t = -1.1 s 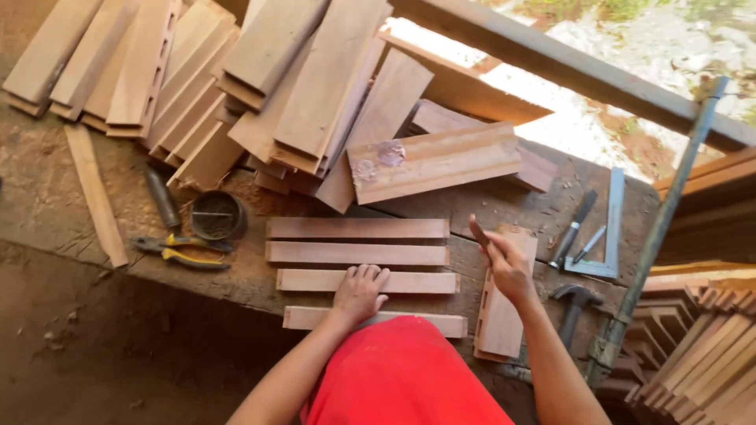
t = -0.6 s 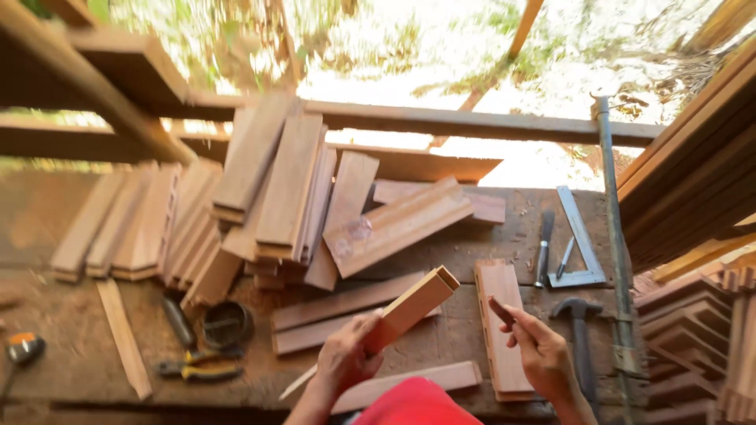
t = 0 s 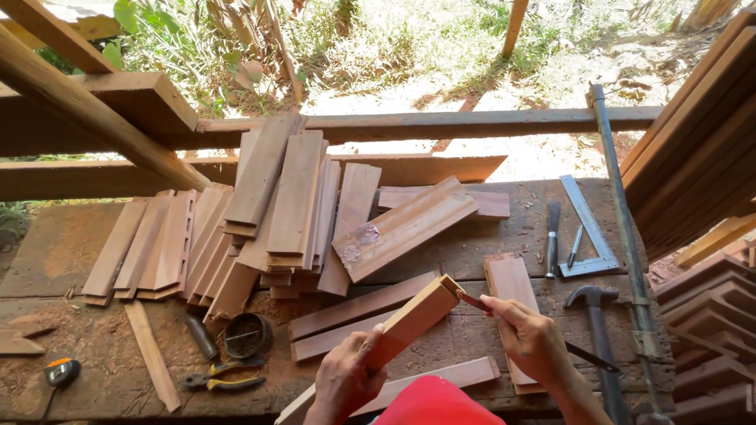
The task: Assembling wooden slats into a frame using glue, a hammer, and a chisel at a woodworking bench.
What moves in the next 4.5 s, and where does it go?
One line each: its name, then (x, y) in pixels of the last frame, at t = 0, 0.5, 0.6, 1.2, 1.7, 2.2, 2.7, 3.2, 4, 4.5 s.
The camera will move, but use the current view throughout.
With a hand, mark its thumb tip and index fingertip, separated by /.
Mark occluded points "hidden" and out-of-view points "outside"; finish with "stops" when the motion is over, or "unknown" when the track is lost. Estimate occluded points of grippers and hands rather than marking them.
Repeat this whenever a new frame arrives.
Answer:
wooden slat with tenon ends: (383, 345) (378, 343) (377, 342) (378, 346) (388, 351) (384, 364) (377, 367) (377, 363) (388, 370) (390, 369)
left hand: (375, 364)/(379, 322) (382, 354)/(382, 329) (381, 355)/(380, 327) (384, 358)/(383, 328) (388, 373)/(382, 331) (395, 376)/(386, 336) (388, 367)/(385, 334) (389, 373)/(377, 332) (380, 381)/(399, 364) (388, 381)/(401, 350)
right hand: (499, 317)/(486, 296) (499, 329)/(479, 308) (498, 327)/(484, 306) (485, 328)/(470, 310) (498, 313)/(490, 295) (492, 310)/(481, 294) (493, 313)/(482, 297) (496, 315)/(484, 300) (484, 322)/(466, 302) (478, 323)/(461, 306)

